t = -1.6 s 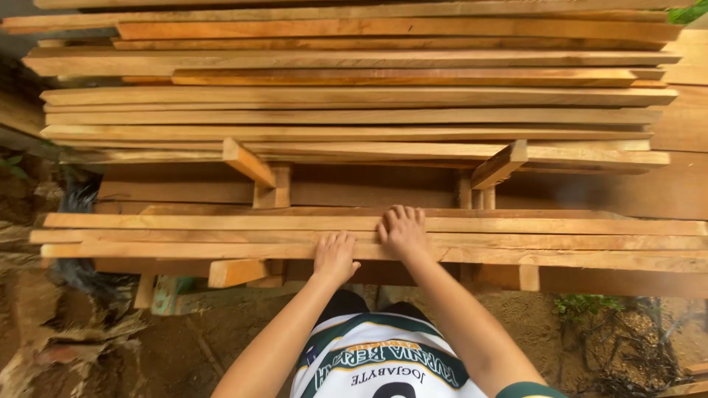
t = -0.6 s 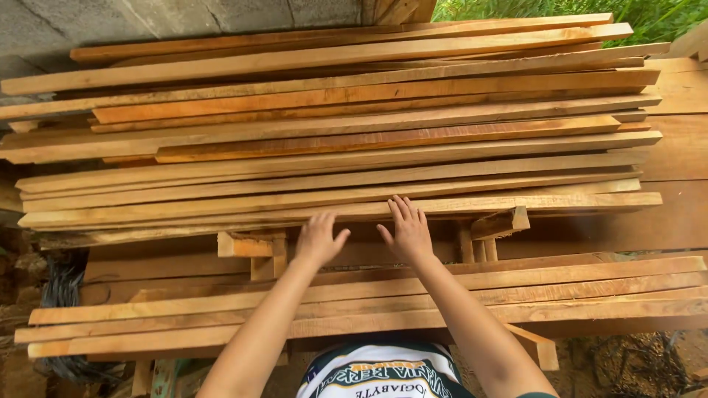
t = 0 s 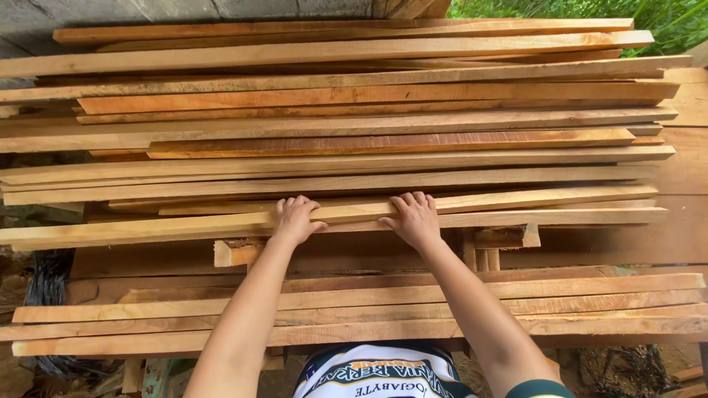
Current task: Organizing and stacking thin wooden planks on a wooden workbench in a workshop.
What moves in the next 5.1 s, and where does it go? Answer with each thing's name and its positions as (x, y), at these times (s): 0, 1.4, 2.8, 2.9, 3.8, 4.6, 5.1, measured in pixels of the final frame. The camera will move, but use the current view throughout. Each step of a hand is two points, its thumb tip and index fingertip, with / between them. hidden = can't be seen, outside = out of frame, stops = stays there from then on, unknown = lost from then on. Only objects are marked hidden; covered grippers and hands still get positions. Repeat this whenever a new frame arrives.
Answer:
pale yellow wooden plank: (332, 214) (374, 274) (373, 280) stops
left hand: (321, 224)/(317, 207) (342, 282)/(339, 266) (349, 295)/(344, 276) stops
right hand: (383, 221)/(393, 198) (378, 281)/(382, 261) (389, 284)/(392, 270) (382, 285)/(391, 271) (378, 287)/(384, 276) (373, 289)/(377, 270) (372, 286)/(384, 275)

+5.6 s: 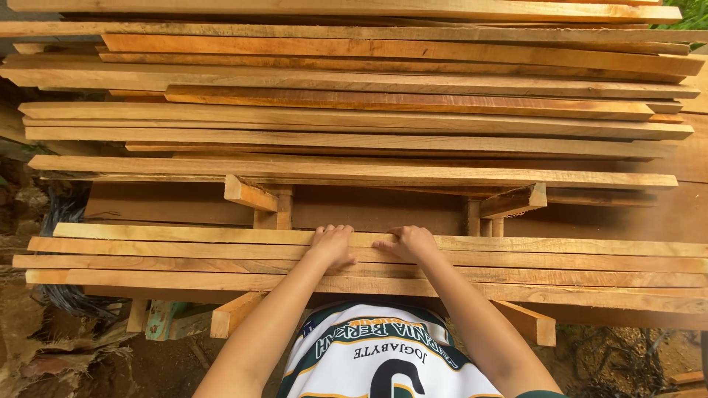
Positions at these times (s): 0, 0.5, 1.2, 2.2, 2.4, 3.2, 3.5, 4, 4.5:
pale yellow wooden plank: (376, 240) (377, 239) (379, 240) (371, 243) (368, 255) (362, 269) stops
left hand: (354, 260)/(350, 234) (353, 262)/(348, 233) (362, 253)/(353, 235) (352, 252)/(350, 233) (350, 266)/(351, 248) (356, 289)/(351, 257) (352, 289)/(346, 267) (352, 297)/(345, 262) (350, 296)/(346, 261)
right hand: (375, 243)/(389, 237) (376, 242)/(387, 237) (374, 233)/(399, 241) (383, 255)/(391, 240) (381, 269)/(381, 250) (372, 276)/(377, 266) (375, 284)/(379, 269) (368, 276)/(370, 264) (367, 253)/(379, 237)

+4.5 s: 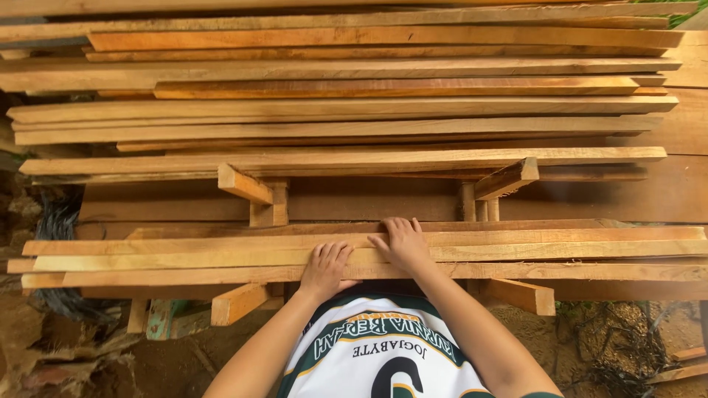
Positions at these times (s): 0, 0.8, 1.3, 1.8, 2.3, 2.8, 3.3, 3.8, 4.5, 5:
light tan wooden plank: (337, 128) (337, 128) (337, 128) (337, 128) (346, 112) (349, 134) (374, 133) (376, 209) (372, 216) (370, 218)
left hand: (356, 282)/(350, 247) (361, 281)/(358, 245) (367, 280)/(363, 247) (374, 253)/(361, 247) (342, 146)/(330, 121) (321, 151)/(321, 139) (344, 157)/(345, 136) (348, 219)/(336, 219) (346, 232)/(337, 219) (345, 240)/(334, 224)
right hand: (371, 238)/(383, 223) (358, 234)/(385, 223) (361, 236)/(387, 225) (369, 230)/(389, 226) (404, 135)/(414, 108) (410, 148)/(417, 134) (407, 147)/(422, 146) (408, 213)/(426, 221) (400, 224)/(409, 213) (398, 222)/(404, 214)

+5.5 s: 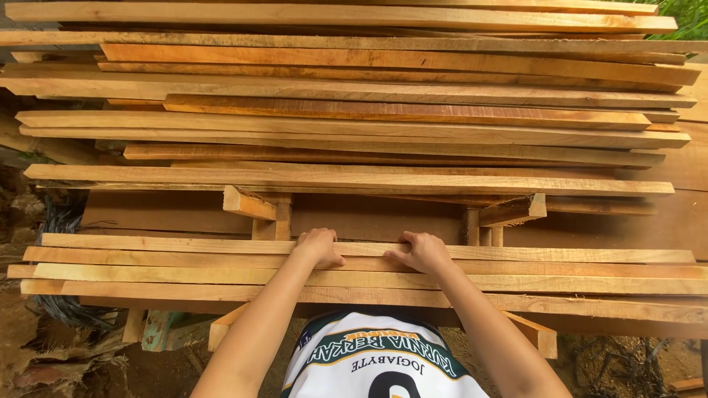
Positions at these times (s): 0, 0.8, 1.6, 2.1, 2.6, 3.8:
left hand: (343, 262)/(334, 245) (344, 264)/(332, 242) (346, 261)/(334, 244) (344, 266)/(334, 244) (346, 266)/(337, 243) (345, 213)/(341, 200)
right hand: (391, 253)/(401, 246) (386, 255)/(390, 241) (364, 233)/(390, 247) (370, 234)/(393, 244) (385, 256)/(390, 242) (374, 206)/(384, 190)

